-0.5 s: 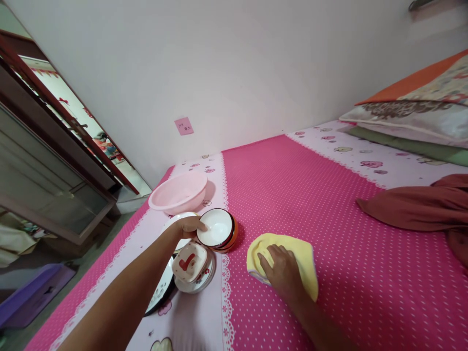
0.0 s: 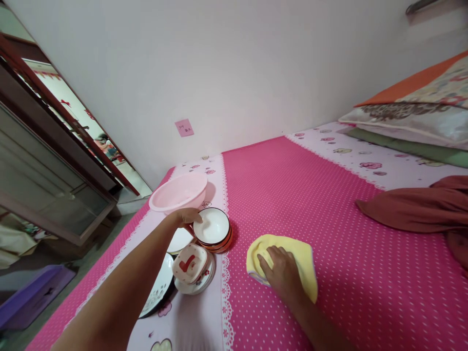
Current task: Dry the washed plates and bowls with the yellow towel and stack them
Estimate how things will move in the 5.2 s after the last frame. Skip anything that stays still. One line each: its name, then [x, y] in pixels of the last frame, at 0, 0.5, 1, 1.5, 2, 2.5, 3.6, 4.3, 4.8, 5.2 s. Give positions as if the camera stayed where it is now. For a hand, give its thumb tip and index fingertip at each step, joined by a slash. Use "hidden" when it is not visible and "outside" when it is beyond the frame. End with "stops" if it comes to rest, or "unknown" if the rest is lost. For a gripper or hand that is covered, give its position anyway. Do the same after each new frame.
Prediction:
small white bowl with dark rim: [211, 226] [194, 216] [245, 256] [245, 257] [236, 247] [225, 243] [268, 282] [240, 292] stops
yellow towel: [285, 261] [285, 261] [296, 260] [303, 248] [301, 241] [297, 252] [306, 244] [315, 278] [254, 283] [255, 267]
left hand: [208, 216]/[209, 218] [192, 220]/[193, 212] [234, 247]/[235, 239] [228, 242]/[233, 231] [216, 240]/[222, 228] [202, 242]/[205, 229] [256, 255]/[256, 263] [296, 265]/[270, 226] [233, 243]/[238, 237] [241, 254]/[230, 233]
right hand: [261, 254]/[264, 258] [261, 254]/[263, 257] [264, 261]/[265, 258] [322, 229]/[317, 232] [301, 215]/[301, 218] [329, 209]/[329, 204] [334, 219]/[332, 215] [305, 244]/[302, 237] [291, 235]/[289, 261] [269, 243]/[260, 230]

